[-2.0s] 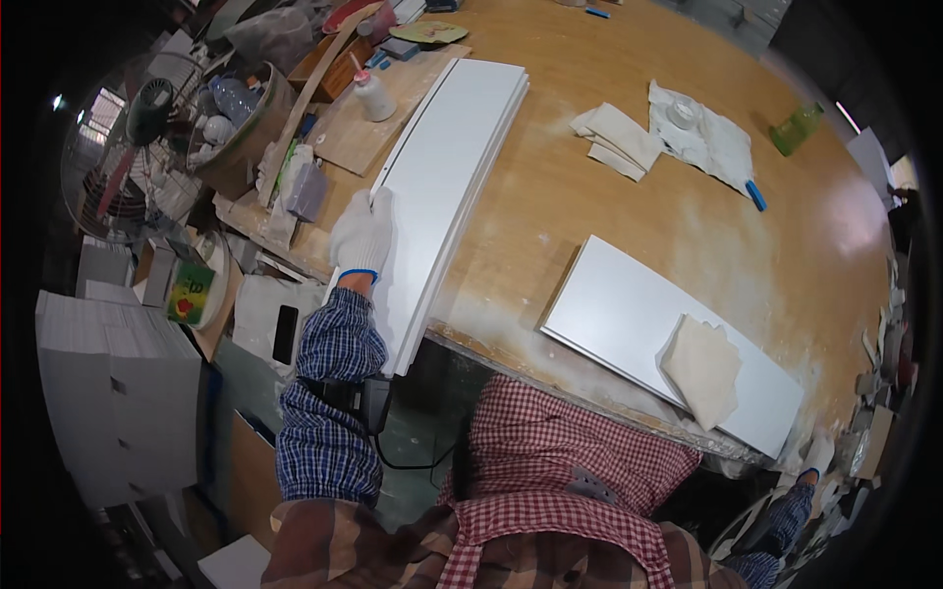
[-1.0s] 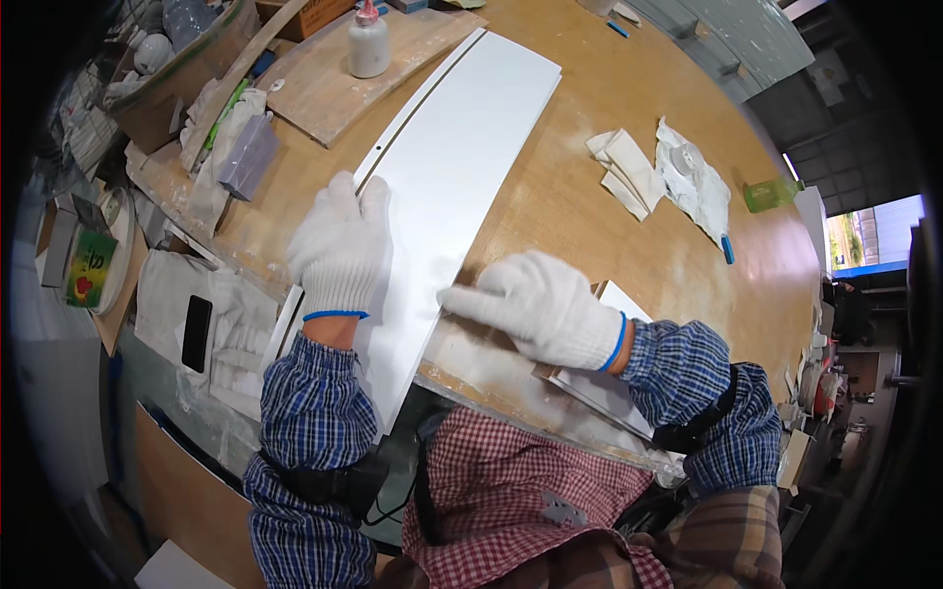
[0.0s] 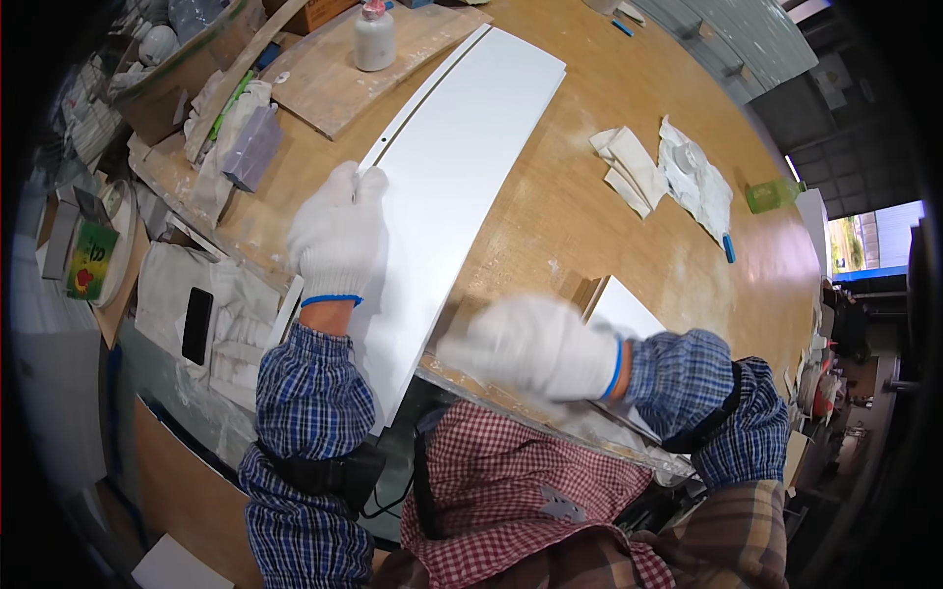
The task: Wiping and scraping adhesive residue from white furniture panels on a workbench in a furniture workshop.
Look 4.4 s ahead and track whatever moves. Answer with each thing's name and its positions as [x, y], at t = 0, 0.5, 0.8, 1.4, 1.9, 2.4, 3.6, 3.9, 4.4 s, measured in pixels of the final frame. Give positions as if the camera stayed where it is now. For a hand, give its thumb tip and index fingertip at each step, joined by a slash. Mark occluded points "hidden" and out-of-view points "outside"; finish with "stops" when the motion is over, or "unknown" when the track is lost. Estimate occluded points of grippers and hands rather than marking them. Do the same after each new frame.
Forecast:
metal scraper blade: [442, 353] [486, 206] [509, 129] [440, 250] [475, 482] [558, 448] [547, 70] [459, 157] [425, 478]
left hand: [373, 172]/[354, 183] [373, 179]/[354, 180] [373, 164]/[350, 163] [388, 163]/[375, 156] [341, 170]/[326, 162] [255, 324]/[248, 295] [343, 266]/[334, 228] [336, 246]/[333, 214] [364, 252]/[358, 211]
right hand: [485, 340]/[457, 331] [460, 400]/[457, 400] [531, 158]/[505, 128] [470, 294]/[446, 265] [485, 480]/[462, 473] [560, 466]/[558, 458] [568, 82]/[557, 73] [480, 175]/[468, 157] [459, 488]/[444, 477]

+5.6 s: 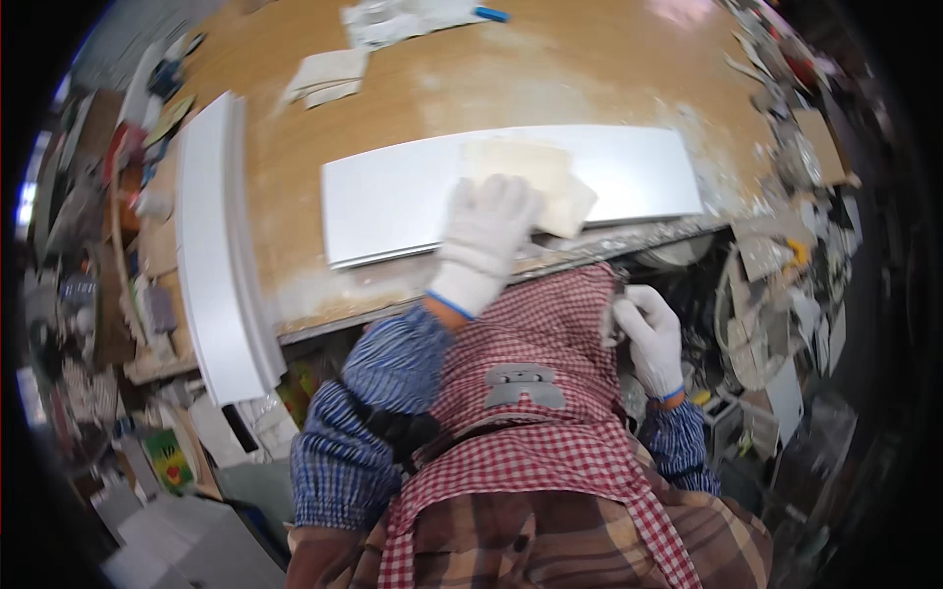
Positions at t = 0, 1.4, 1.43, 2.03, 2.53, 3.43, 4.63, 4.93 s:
cream wiping cloth: [533, 184] [339, 243] [338, 243] [335, 243] [325, 230] [322, 231] [305, 212] [289, 217]
metal scraper blade: [617, 292] [399, 207] [402, 220] [423, 236] [400, 217] [376, 214] [357, 279] [353, 295]
left hand: [520, 241]/[531, 202] [344, 192]/[336, 186] [346, 194]/[337, 186] [348, 196]/[335, 188] [342, 202]/[320, 204] [336, 200]/[313, 205] [317, 189]/[317, 168] [293, 191]/[288, 175]
right hand: [620, 303]/[613, 301] [426, 213]/[413, 204] [424, 218]/[409, 211] [448, 235]/[416, 225] [424, 219]/[398, 208] [400, 218]/[372, 207] [488, 214]/[479, 183] [391, 295]/[368, 279]

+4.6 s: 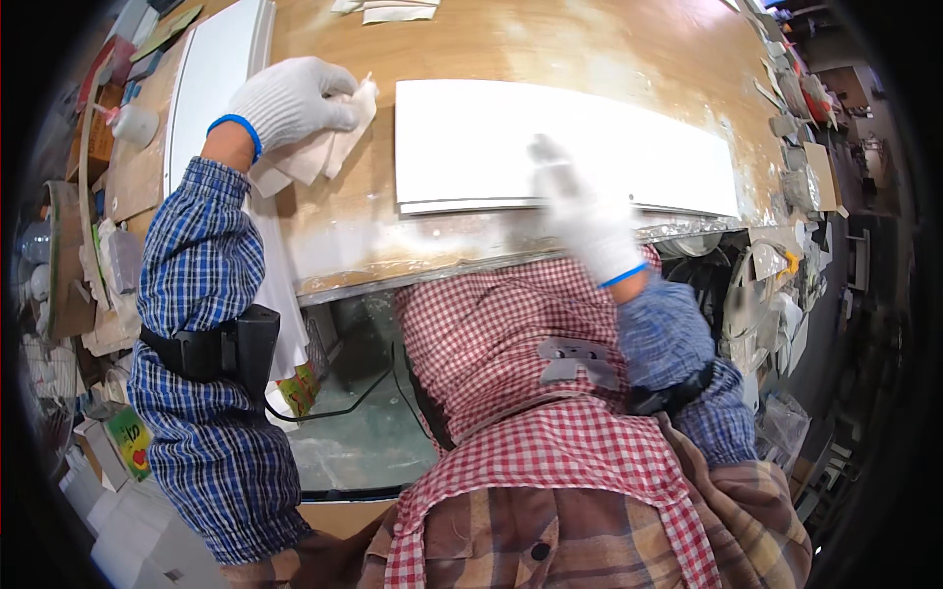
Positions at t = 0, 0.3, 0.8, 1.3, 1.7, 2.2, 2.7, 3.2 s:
cream wiping cloth: [321, 147] [300, 151] [257, 172] [413, 137] [389, 136] [375, 134] [384, 132] [387, 130]
metal scraper blade: [383, 232] [376, 251] [441, 193] [511, 139] hidden hidden hidden [719, 187]
left hand: [346, 119]/[344, 97] [315, 119]/[306, 101] [268, 133]/[252, 114] [422, 116]/[386, 80] [382, 107]/[358, 84] [358, 116]/[347, 87] [369, 112]/[357, 84] [371, 110]/[356, 82]
right hand: [549, 175]/[544, 142] [423, 253]/[397, 232] [434, 276]/[425, 271] [525, 164]/[517, 155] [702, 184]/[711, 169] [655, 134]/[654, 128] [594, 152]/[590, 145] [730, 191]/[730, 192]

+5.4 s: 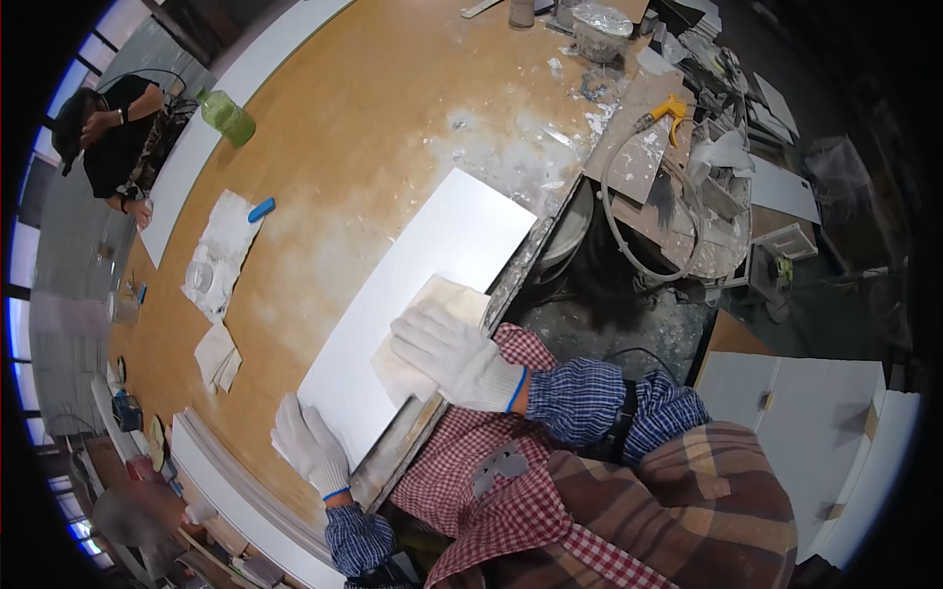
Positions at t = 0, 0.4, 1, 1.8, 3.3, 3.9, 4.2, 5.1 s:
white furniture panel: [405, 294] [395, 322] [408, 309] [418, 298] [408, 302] [376, 330] [378, 310] [358, 367]
cream wiping cloth: [432, 336] [443, 337] [494, 277] [527, 245] [471, 272] [462, 247] [458, 237] [475, 203]
left hand: [309, 413]/[291, 399] [391, 386]/[355, 355] [440, 372]/[394, 321] [434, 395]/[391, 343] [444, 380]/[401, 333] [453, 366]/[407, 329] [449, 353]/[401, 321] [375, 447]/[318, 452]
right hand: [421, 357]/[416, 334] [437, 356]/[420, 343] [512, 285]/[495, 252] [547, 254]/[527, 223] [440, 316]/[423, 291] [438, 275]/[419, 242] [431, 256]/[418, 230] [429, 227]/[419, 189]

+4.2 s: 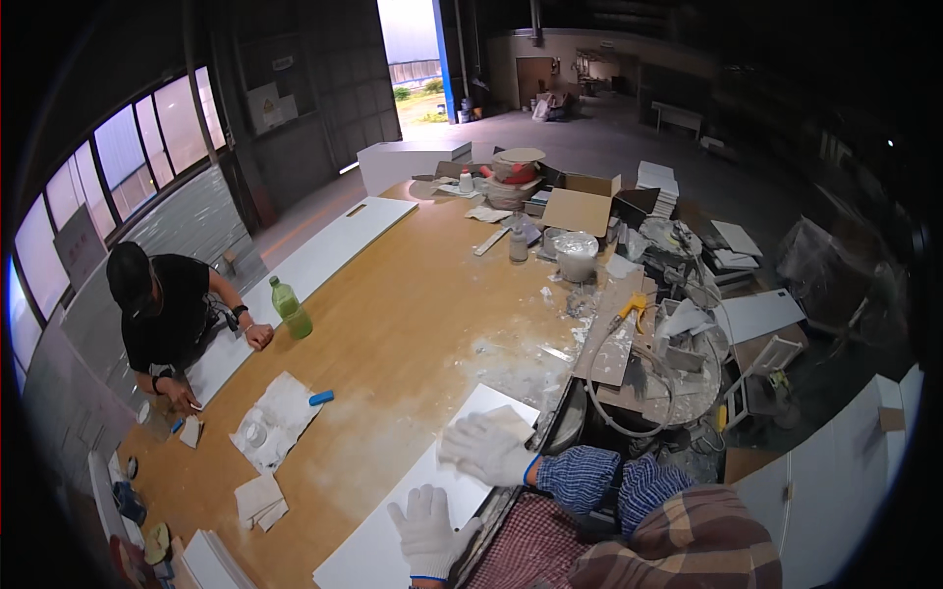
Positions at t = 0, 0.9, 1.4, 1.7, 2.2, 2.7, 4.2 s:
white furniture panel: [424, 486] [410, 524] [407, 520] [410, 515] [407, 516] [419, 537] [441, 527]
cream wiping cloth: [486, 437] [498, 412] [361, 541] outside [468, 510] [547, 451] [453, 488]
left hand: [480, 523]/[441, 498] outside outside outside outside outside outside
right hand: [465, 452]/[455, 432] [463, 431]/[454, 403] [344, 564]/[320, 543] outside [461, 478]/[450, 490] [564, 413]/[533, 421] [446, 518]/[419, 498]

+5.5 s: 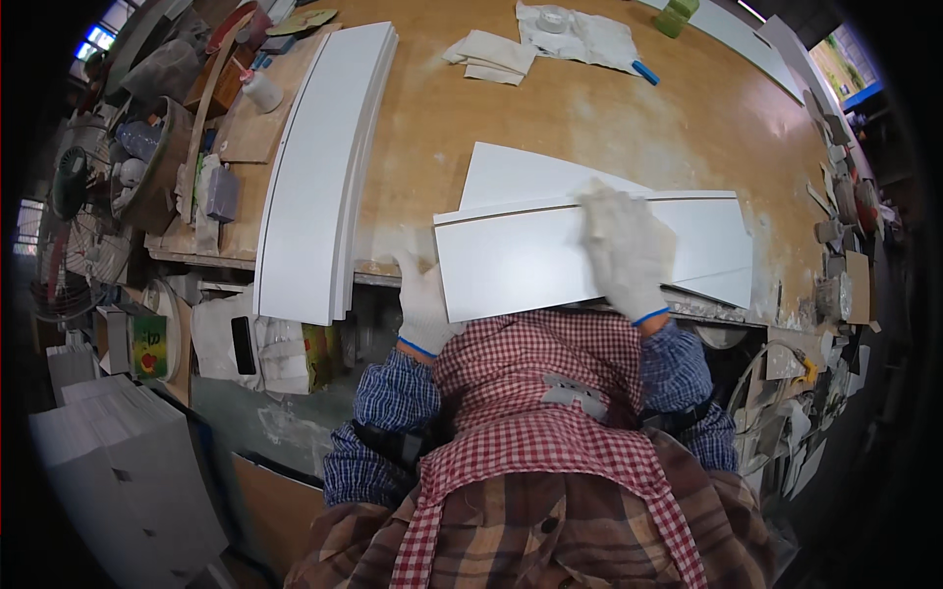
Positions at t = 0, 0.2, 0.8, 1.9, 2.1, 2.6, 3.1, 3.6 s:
white furniture panel: [611, 247] [616, 250] [600, 248] [615, 237] [616, 239] [607, 239] [593, 243] [455, 144]
cream wiping cloth: [626, 239] [507, 274] [488, 264] [517, 271] [512, 257] [531, 288] [733, 232] [705, 255]
left hand: [401, 258]/[475, 249] [419, 257]/[476, 247] [414, 265]/[432, 242] [410, 231]/[460, 233] [412, 235]/[461, 236] [436, 243]/[463, 247] [446, 262]/[468, 261] [311, 321]/[344, 290]
right hand: [597, 242]/[595, 209] [467, 318]/[448, 289] [440, 277]/[436, 258] [464, 315]/[448, 282] [457, 306]/[439, 274] [483, 342]/[466, 312] [709, 212]/[716, 190] [689, 251]/[706, 228]

